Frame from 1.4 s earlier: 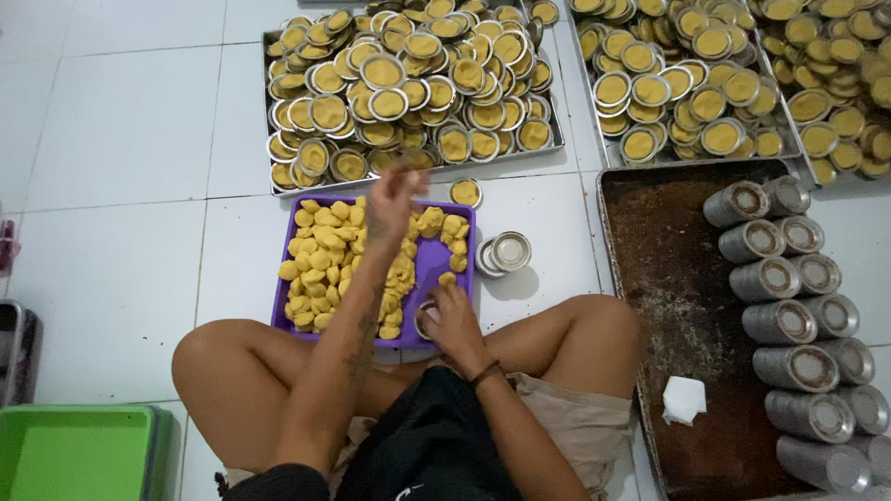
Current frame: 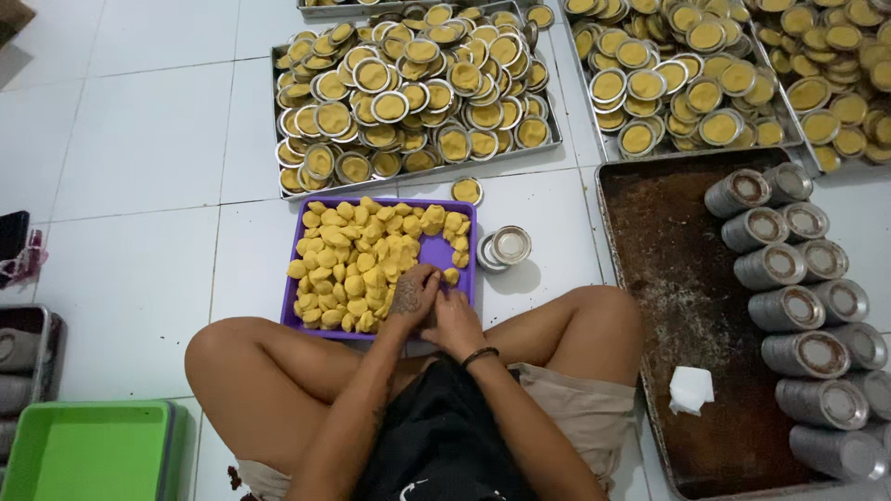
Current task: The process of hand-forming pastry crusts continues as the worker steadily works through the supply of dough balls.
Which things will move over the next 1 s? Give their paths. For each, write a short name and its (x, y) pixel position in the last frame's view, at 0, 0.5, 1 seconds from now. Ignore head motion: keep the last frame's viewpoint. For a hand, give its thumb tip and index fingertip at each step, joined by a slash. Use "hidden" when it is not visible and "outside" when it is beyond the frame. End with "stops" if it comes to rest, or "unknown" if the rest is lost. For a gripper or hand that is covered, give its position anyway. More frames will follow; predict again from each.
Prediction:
small round metal tart mold: hidden (435, 311) (452, 286)
left hand: (438, 272)/(443, 275) (439, 272)/(441, 274) (448, 271)/(444, 253)
right hand: (423, 335)/(437, 300) (430, 317)/(440, 316) (466, 284)/(456, 277)

